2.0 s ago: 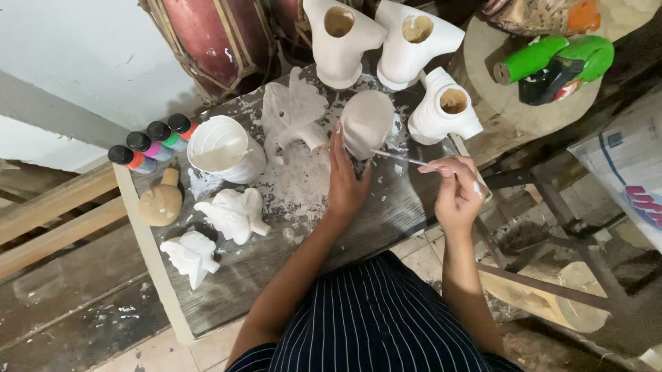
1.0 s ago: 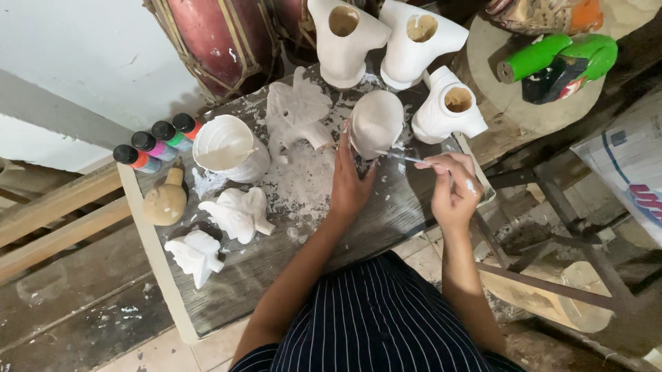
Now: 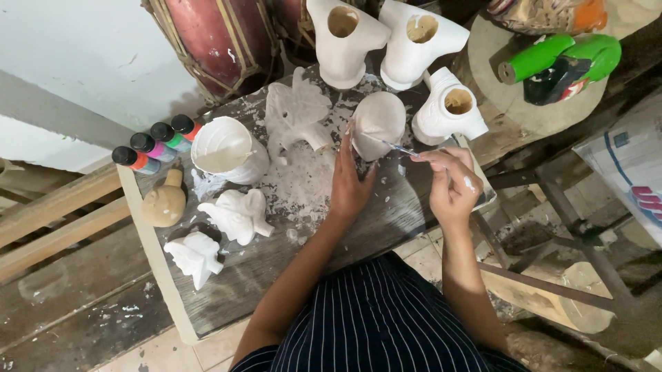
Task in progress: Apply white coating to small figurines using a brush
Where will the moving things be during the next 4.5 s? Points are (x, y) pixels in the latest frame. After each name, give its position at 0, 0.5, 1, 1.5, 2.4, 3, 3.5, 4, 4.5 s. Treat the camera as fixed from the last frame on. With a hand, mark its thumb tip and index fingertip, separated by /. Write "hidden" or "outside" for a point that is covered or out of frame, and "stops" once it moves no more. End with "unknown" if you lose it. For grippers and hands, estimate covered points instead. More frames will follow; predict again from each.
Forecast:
thin paintbrush: (401, 149) (398, 163) (410, 146) (241, 139) (199, 144) (415, 141) (426, 154) (428, 158) (424, 160)
left hand: (379, 162)/(348, 128) (378, 165)/(350, 132) (378, 167)/(349, 136) (371, 169)/(338, 135) (369, 172)/(343, 135) (379, 170)/(347, 133) stops
right hand: (433, 157)/(421, 159) (422, 162)/(411, 167) (438, 154)/(423, 153) (257, 126)/(246, 126) (207, 133)/(204, 141) (465, 133)/(444, 136) (465, 164)/(447, 161) (464, 168)/(447, 167) (462, 169)/(444, 169)

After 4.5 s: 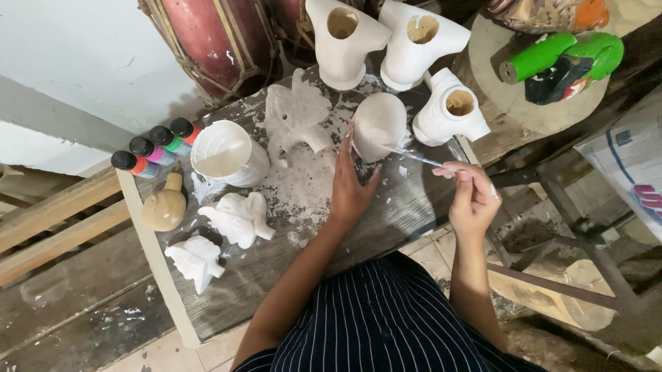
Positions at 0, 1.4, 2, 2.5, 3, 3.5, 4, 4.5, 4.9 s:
thin paintbrush: (426, 160) (415, 169) (429, 165) (433, 163) (421, 167) (434, 162) (437, 160) (420, 167) (420, 163)
right hand: (464, 169)/(447, 169) (444, 171)/(429, 173) (463, 169)/(446, 170) (473, 167)/(455, 169) (453, 166)/(440, 173) (468, 164)/(451, 168) (477, 165)/(461, 169) (450, 162)/(436, 167) (455, 158)/(440, 165)

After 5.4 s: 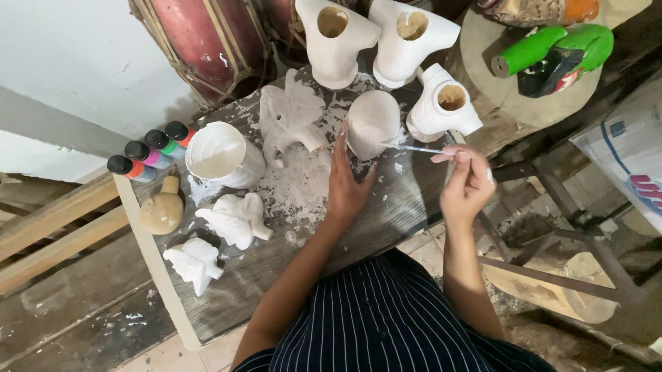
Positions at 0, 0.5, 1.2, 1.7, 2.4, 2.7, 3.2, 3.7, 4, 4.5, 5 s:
thin paintbrush: (426, 150) (432, 148) (409, 138) (395, 149) (386, 156) (381, 156) (381, 166) (386, 160) (392, 159) (408, 150) (401, 158)
right hand: (466, 152)/(451, 155) (471, 154)/(452, 155) (446, 151)/(427, 151) (422, 157)/(407, 158) (416, 164)/(399, 166) (406, 167)/(392, 165) (401, 170)/(390, 171) (408, 167)/(393, 166) (419, 163)/(401, 164) (437, 164)/(420, 158) (430, 160)/(416, 162)

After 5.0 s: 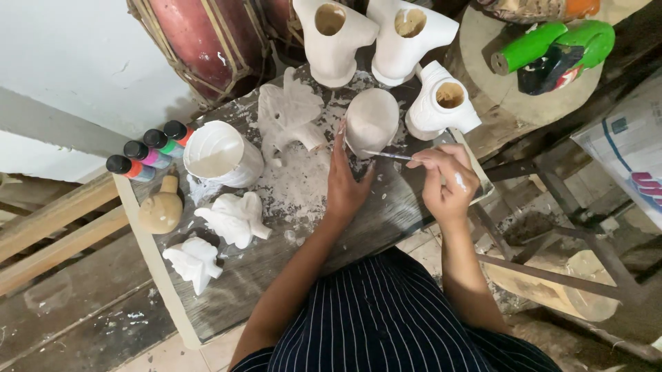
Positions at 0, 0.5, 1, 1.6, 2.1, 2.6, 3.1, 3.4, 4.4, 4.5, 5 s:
thin paintbrush: (397, 156) (414, 143) (394, 156) (402, 149) (408, 149) (397, 154) (403, 153) (405, 156) (413, 156) (421, 150) (432, 145)
right hand: (426, 157)/(413, 159) (445, 151)/(427, 150) (419, 149)/(405, 155) (429, 149)/(414, 150) (435, 149)/(421, 153) (425, 151)/(411, 157) (431, 150)/(419, 156) (434, 152)/(420, 157) (443, 148)/(431, 156) (453, 146)/(436, 150) (466, 144)/(448, 147)

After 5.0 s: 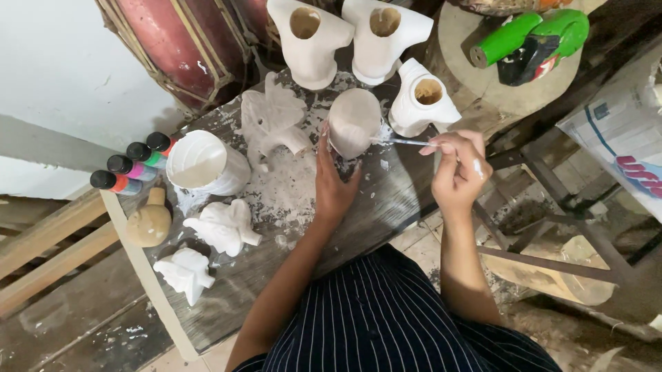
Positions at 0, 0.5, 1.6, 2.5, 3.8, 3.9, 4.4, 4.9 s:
thin paintbrush: (414, 143) (401, 148) (406, 141) (382, 149) (407, 129) (427, 129) (459, 132) (443, 132)
rounded coated figurine head: (354, 122) (355, 122) (355, 122) (355, 123) (353, 124) (352, 123) (335, 122) (328, 123)
left hand: (360, 163)/(324, 130) (361, 162)/(325, 128) (361, 161)/(324, 130) (360, 161)/(324, 127) (362, 161)/(323, 131) (362, 162)/(323, 132) (359, 155)/(307, 124) (344, 164)/(290, 144)
right hand: (446, 140)/(430, 144) (426, 140)/(414, 147) (435, 140)/(418, 145) (399, 141)/(392, 152) (457, 145)/(434, 142) (477, 145)/(454, 137) (512, 154)/(491, 145) (502, 151)/(482, 146)

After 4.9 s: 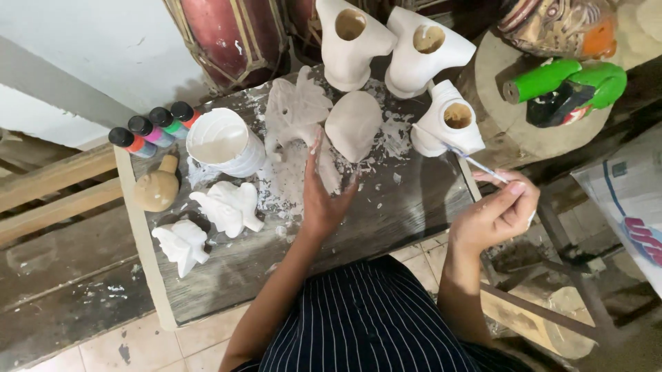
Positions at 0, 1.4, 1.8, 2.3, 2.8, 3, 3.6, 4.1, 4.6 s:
thin paintbrush: (468, 158) (350, 189) (354, 188) (359, 189) (360, 188) (361, 189) (367, 190) stops
small white carved puppet head: (181, 245) (181, 245) (181, 245) (181, 245) (185, 242) (184, 243) (215, 245) (249, 236) (283, 205)
left hand: (362, 170)/(314, 141) (310, 222)/(301, 220) (299, 229)/(288, 227) (224, 264)/(141, 229) (214, 263)/(148, 221) (213, 264)/(145, 219) (280, 234)/(188, 180) (301, 250)/(238, 180) (321, 240)/(266, 184)
right hand: (524, 189)/(505, 180) (391, 174)/(378, 178) (395, 174)/(381, 177) (395, 175)/(381, 179) (396, 174)/(383, 177) (396, 175)/(386, 177) (405, 172)/(391, 177) (403, 170)/(391, 177) (407, 173)/(397, 177)

